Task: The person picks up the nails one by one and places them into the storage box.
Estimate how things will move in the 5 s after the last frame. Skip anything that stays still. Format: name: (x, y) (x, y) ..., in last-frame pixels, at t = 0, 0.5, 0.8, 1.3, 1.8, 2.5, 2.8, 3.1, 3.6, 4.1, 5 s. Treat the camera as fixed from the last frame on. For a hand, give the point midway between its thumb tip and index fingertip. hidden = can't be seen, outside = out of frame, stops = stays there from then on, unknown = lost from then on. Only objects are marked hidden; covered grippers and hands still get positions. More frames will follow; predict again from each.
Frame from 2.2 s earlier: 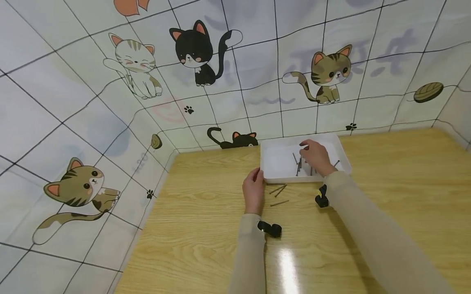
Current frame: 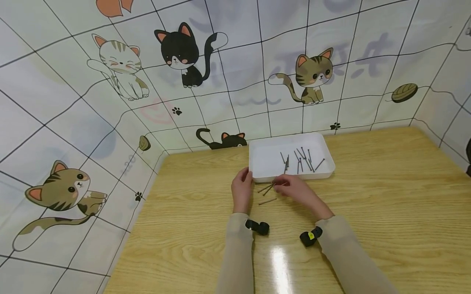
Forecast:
right hand: (276, 185) (275, 193) (274, 197) (272, 204) (272, 206) (275, 206) (275, 205) (278, 208) (278, 209) (279, 206) (275, 194)

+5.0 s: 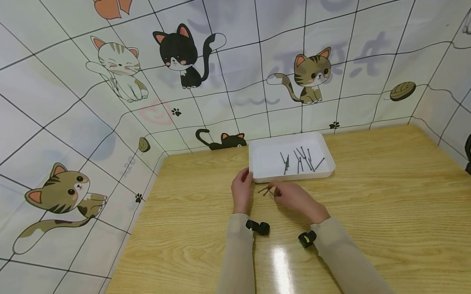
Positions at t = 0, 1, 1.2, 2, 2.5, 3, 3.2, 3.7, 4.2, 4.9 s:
dark metal nail: (272, 193) (275, 170) (277, 165) (277, 155) (276, 160) (276, 160) (275, 161) (276, 161) (275, 164) (268, 172)
dark metal nail: (283, 158) (283, 158) (283, 158) (283, 158) (283, 158) (283, 158) (283, 158) (272, 157) (263, 148) (263, 148)
right hand: (275, 193) (278, 169) (280, 165) (280, 154) (281, 158) (282, 162) (282, 164) (283, 164) (283, 166) (282, 161)

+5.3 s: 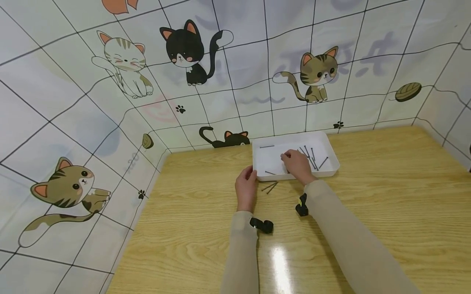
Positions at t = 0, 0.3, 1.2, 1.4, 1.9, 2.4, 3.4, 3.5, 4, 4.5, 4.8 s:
dark metal nail: (272, 188) (272, 188) (272, 188) (272, 188) (272, 188) (272, 188) (272, 188) (271, 189) (274, 192) (276, 196) (276, 197)
right hand: (284, 156) (283, 156) (282, 161) (281, 165) (278, 174) (278, 178) (277, 184) (278, 185) (279, 191) (280, 195) (280, 198)

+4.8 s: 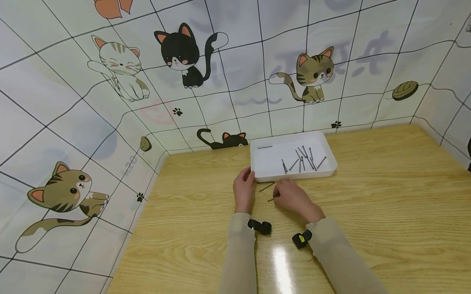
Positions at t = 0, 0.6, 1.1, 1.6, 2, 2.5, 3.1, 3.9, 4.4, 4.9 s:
dark metal nail: (274, 198) (274, 197) (277, 189) (279, 181) (279, 179) (280, 179) (281, 178) (284, 158) (285, 147) (284, 144)
right hand: (278, 199) (278, 198) (279, 190) (281, 183) (282, 183) (281, 182) (282, 179) (285, 158) (285, 146) (286, 142)

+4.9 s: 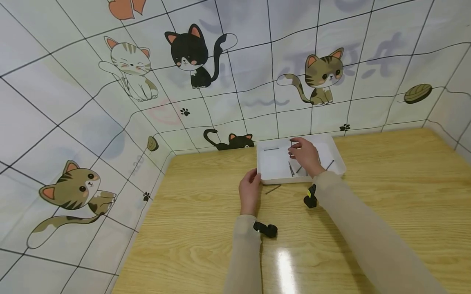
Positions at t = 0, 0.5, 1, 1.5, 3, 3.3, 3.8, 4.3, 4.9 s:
dark metal nail: (291, 145) (292, 149) (292, 152) (290, 156) hidden (291, 160) stops
right hand: (293, 144) (294, 148) (294, 152) (294, 156) (291, 155) (289, 162) (289, 167) (285, 174) (277, 185)

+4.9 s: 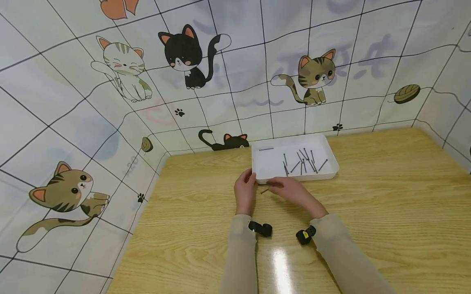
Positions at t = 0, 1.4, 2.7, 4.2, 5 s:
right hand: (271, 185) (273, 199) (285, 201) (279, 192) (279, 194)

